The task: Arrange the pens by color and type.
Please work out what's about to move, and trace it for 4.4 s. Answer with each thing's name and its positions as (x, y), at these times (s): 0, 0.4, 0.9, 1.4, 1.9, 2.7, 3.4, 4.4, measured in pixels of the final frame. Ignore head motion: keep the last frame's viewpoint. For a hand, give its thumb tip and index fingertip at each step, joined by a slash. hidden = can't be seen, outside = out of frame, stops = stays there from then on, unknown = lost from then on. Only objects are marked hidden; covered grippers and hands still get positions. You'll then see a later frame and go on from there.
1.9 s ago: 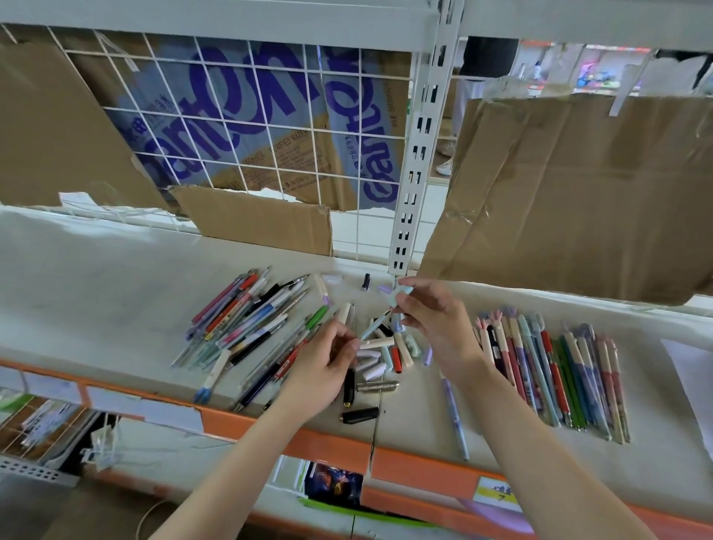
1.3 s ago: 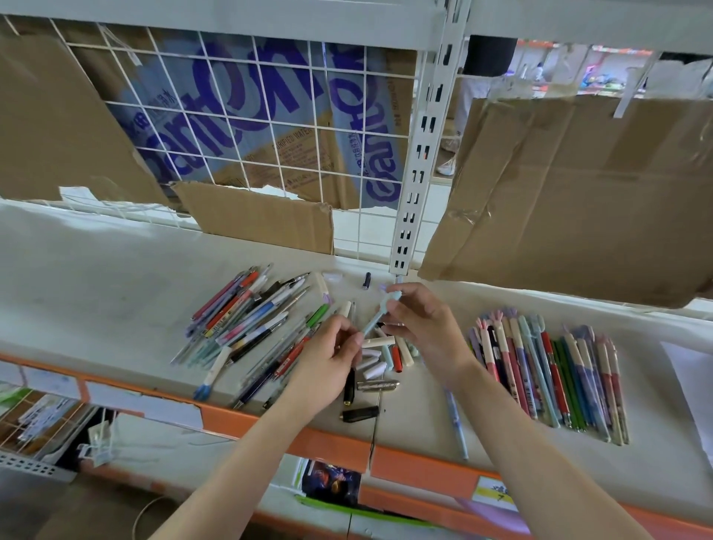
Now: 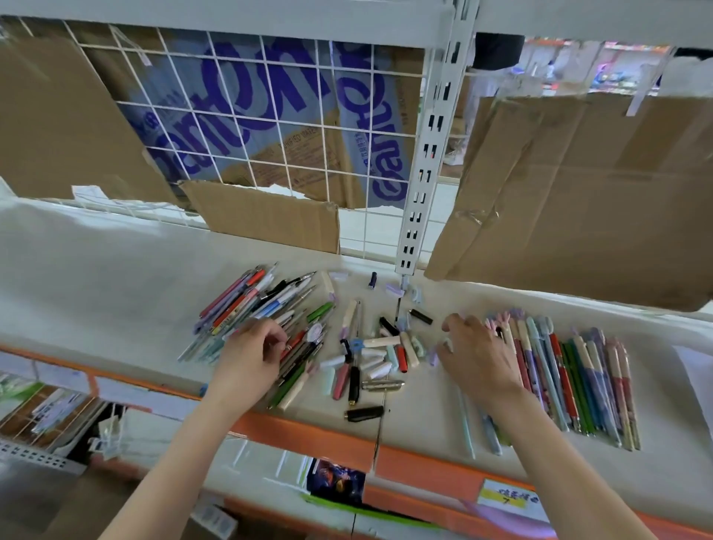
blue and lilac pen: (488, 423) (467, 411) (443, 397) (420, 384) hidden hidden hidden hidden
green pen: hidden hidden hidden hidden (320, 327) (350, 326) (463, 408) hidden
green pen cap: (320, 312) (320, 312) (320, 312) (318, 301) (368, 295) (379, 298) hidden hidden
left hand: (279, 342)/(284, 341) (321, 364)/(303, 364) (303, 362)/(298, 355) (285, 342)/(284, 337) (313, 329)/(316, 331) (337, 317)/(337, 335) (271, 294)/(268, 298) (312, 336)/(310, 345)
right hand: (442, 336)/(445, 324) (378, 324)/(377, 327) (352, 311)/(343, 316) (325, 304)/(324, 302) (369, 287)/(374, 291) (375, 300)/(374, 290) (448, 341)/(442, 333) (355, 320)/(342, 303)

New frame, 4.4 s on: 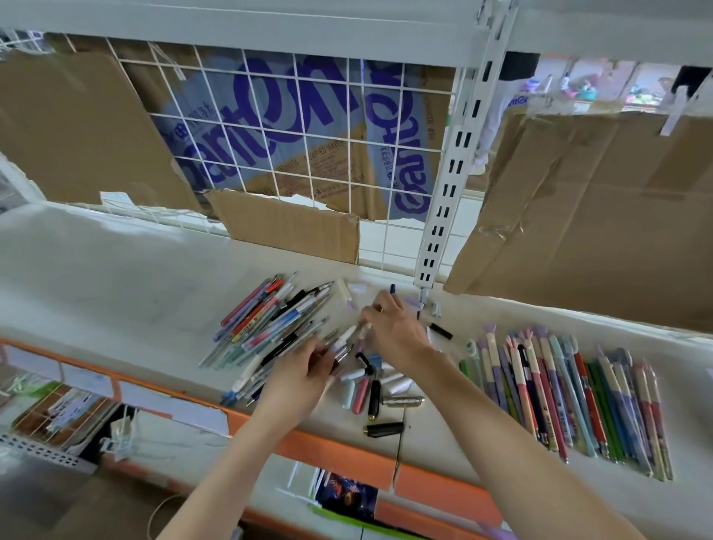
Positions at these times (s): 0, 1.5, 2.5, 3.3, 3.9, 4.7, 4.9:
green pen: hidden (476, 430) (476, 430) (476, 430) (476, 430) (476, 430) (496, 443)
cream pen: (343, 337) (354, 338) (377, 347) (360, 342) (358, 347) (460, 403) (476, 425)
clear blue pen cap: hidden hidden (413, 316) (394, 317) (424, 321) (461, 326) hidden
thin pale blue pen: hidden (321, 313) (321, 313) (321, 313) (321, 313) (337, 316) (343, 321)
left hand: (333, 347)/(331, 356) (340, 348)/(351, 346) (337, 364)/(361, 344) (323, 350)/(320, 360) (344, 356)/(344, 370) (326, 318)/(330, 302) (329, 320)/(326, 317)
right hand: (374, 332)/(361, 314) (393, 345)/(381, 339) (421, 310)/(413, 313) (400, 308)/(391, 312) (383, 323)/(377, 322) (452, 351)/(461, 334) (464, 367)/(467, 343)

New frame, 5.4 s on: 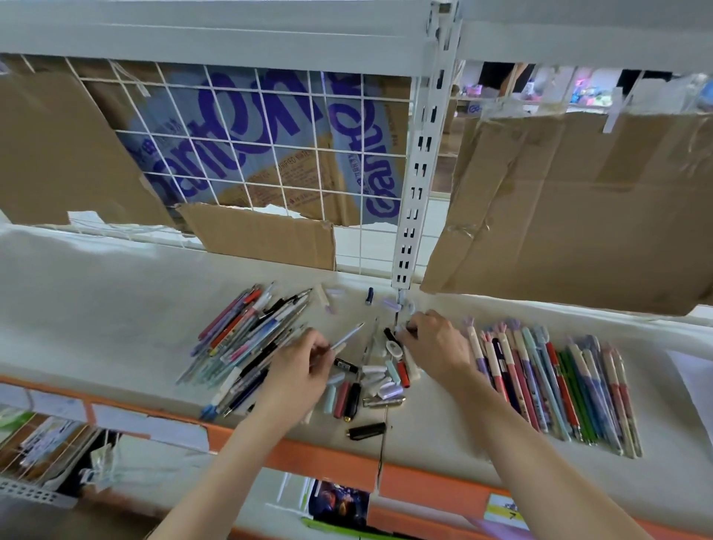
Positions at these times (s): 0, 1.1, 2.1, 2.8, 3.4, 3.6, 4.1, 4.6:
thin pale blue pen: (340, 342) (335, 350) (455, 423) stops
translucent pen cap: (405, 331) (376, 331) (441, 348) hidden hidden hidden hidden hidden
pale green pen: hidden hidden hidden (308, 341) (325, 354) (322, 353) (326, 348) (344, 348)
pale green pen cap: hidden hidden hidden (396, 344) (371, 331) stops
left hand: (332, 348)/(328, 349) (332, 356)/(328, 360) (285, 357)/(291, 354) (299, 347)/(294, 349) (321, 359)/(320, 360) (321, 359)/(320, 360) (323, 360)/(322, 362) (340, 363)/(346, 372)
right hand: (405, 325)/(412, 334) (375, 333)/(367, 323) (437, 354)/(438, 336) (399, 335)/(399, 334) (368, 337)/(359, 330) (369, 336)/(360, 328) (368, 337)/(361, 329) (370, 343)/(360, 333)

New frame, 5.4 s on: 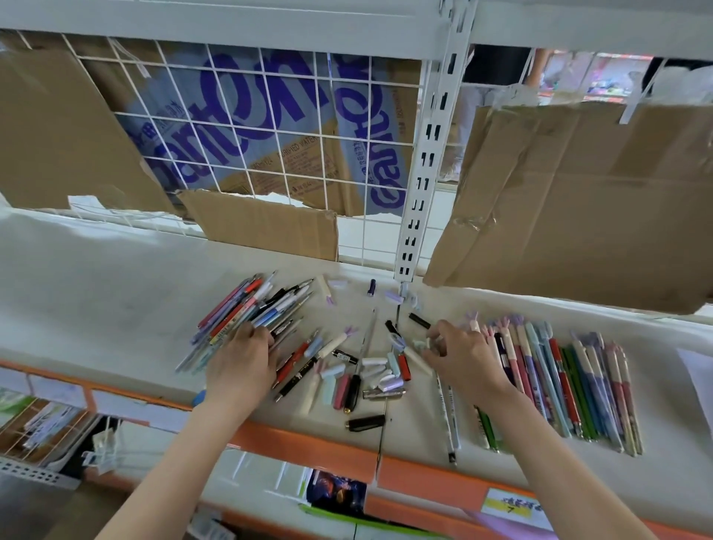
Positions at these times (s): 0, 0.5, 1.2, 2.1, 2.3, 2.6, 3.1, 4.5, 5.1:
pale lilac pen: hidden hidden (291, 333) (334, 348) (346, 352) (369, 345) (455, 401) hidden hidden
pale lilac pen cap: hidden hidden (385, 363) (368, 333) (371, 335) (403, 306) hidden hidden hidden
orange-red pen: (292, 361) (292, 361) (292, 361) (292, 361) (292, 361) (292, 361) (292, 361) (344, 350) (361, 354)
red pen cap: (403, 366) (403, 366) (403, 366) (403, 366) (403, 366) (403, 366) (403, 366) (387, 322) (388, 331)
left hand: (277, 340)/(268, 337) (277, 341)/(265, 338) (280, 354)/(272, 351) (323, 356)/(321, 360) (329, 367)/(333, 376) (345, 350)/(349, 360) (282, 357)/(279, 352) (331, 360)/(334, 366) (348, 372)/(349, 375)
right hand: (421, 343)/(429, 336) (424, 347)/(436, 332) (368, 371)/(369, 361) (367, 336)/(361, 331) (368, 334)/(360, 336) (392, 315)/(394, 289) (436, 336)/(437, 327) (395, 317)/(392, 311) (387, 331)/(392, 324)

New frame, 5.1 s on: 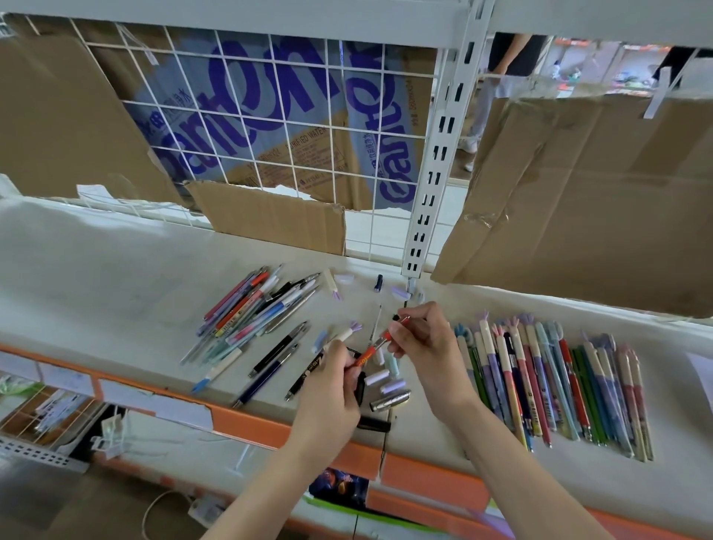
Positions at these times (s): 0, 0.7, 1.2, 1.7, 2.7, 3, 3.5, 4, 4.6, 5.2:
orange-red pen: (369, 353) (477, 404) (466, 376) stops
red pen cap: (396, 328) (436, 344) (463, 354) stops
black pen with gold trim: (305, 375) (305, 375) (305, 375) (311, 365) (339, 357) (348, 363) (379, 368) (368, 377) (354, 377) (337, 363)
thick black pen cap: (374, 424) (374, 424) (362, 421) (374, 404) (386, 332) (390, 340) (413, 346) (405, 352) (399, 350) (406, 373)
left hand: (354, 368)/(355, 372) (282, 356)/(270, 351) (277, 348)/(270, 350) (307, 372)/(295, 364) (325, 364)/(328, 372) (333, 364)/(344, 383) (365, 379)/(363, 388) (350, 380)/(349, 396) (358, 382)/(344, 386) (330, 368)/(332, 382)
right hand: (394, 328)/(399, 321) (455, 333)/(454, 327) (363, 418)/(363, 404) (367, 402)/(371, 398) (391, 332)/(386, 323) (390, 340)/(385, 335) (400, 347)/(407, 338) (390, 363)/(397, 341) (389, 355)/(387, 341) (408, 358)/(405, 357)

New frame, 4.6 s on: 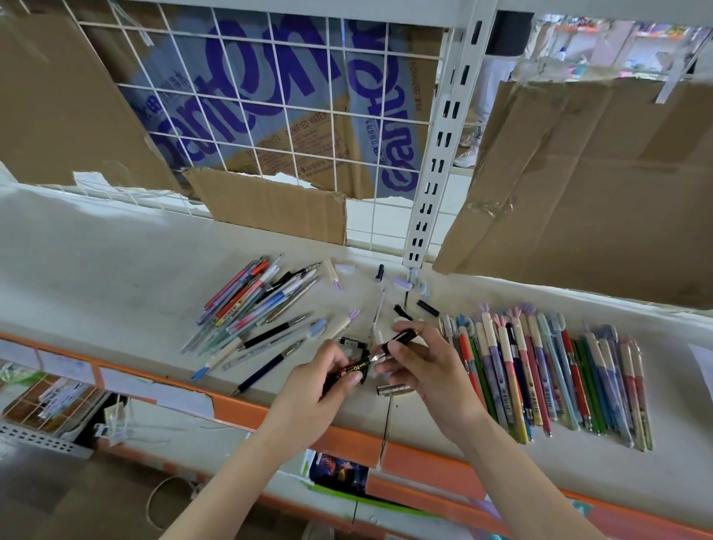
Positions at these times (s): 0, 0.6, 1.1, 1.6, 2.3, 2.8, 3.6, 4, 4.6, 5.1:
black pen with gold trim: (354, 366) (337, 353) (340, 349) (351, 342) (371, 322) (355, 316) (329, 341) (340, 334) (345, 340) (439, 354)
thick black pen cap: (400, 340) (407, 362) stops
slim black pen cap: (428, 308) (428, 308) (424, 296) (381, 316) (398, 303) (370, 301) (387, 303) (390, 324) hidden hidden
slim black pen cap: (402, 313) (402, 313) (402, 313) hidden hidden hidden hidden (371, 308) (356, 328) (450, 309)
left hand: (359, 372)/(345, 376) (331, 357)/(333, 372) (337, 355)/(336, 371) (343, 350)/(342, 365) (361, 327)/(361, 344) (361, 312)/(362, 325) (334, 340)/(346, 354) (343, 336)/(355, 347) (340, 344)/(352, 365) (411, 354)/(403, 335)
right hand: (390, 345)/(388, 330) (409, 348)/(406, 347) (416, 293)/(400, 282) (380, 317)/(384, 308) (400, 301)/(403, 295) (371, 300)/(370, 292) (384, 288)/(391, 304) (379, 293)/(378, 308) (363, 314)/(351, 327) (435, 306)/(454, 332)

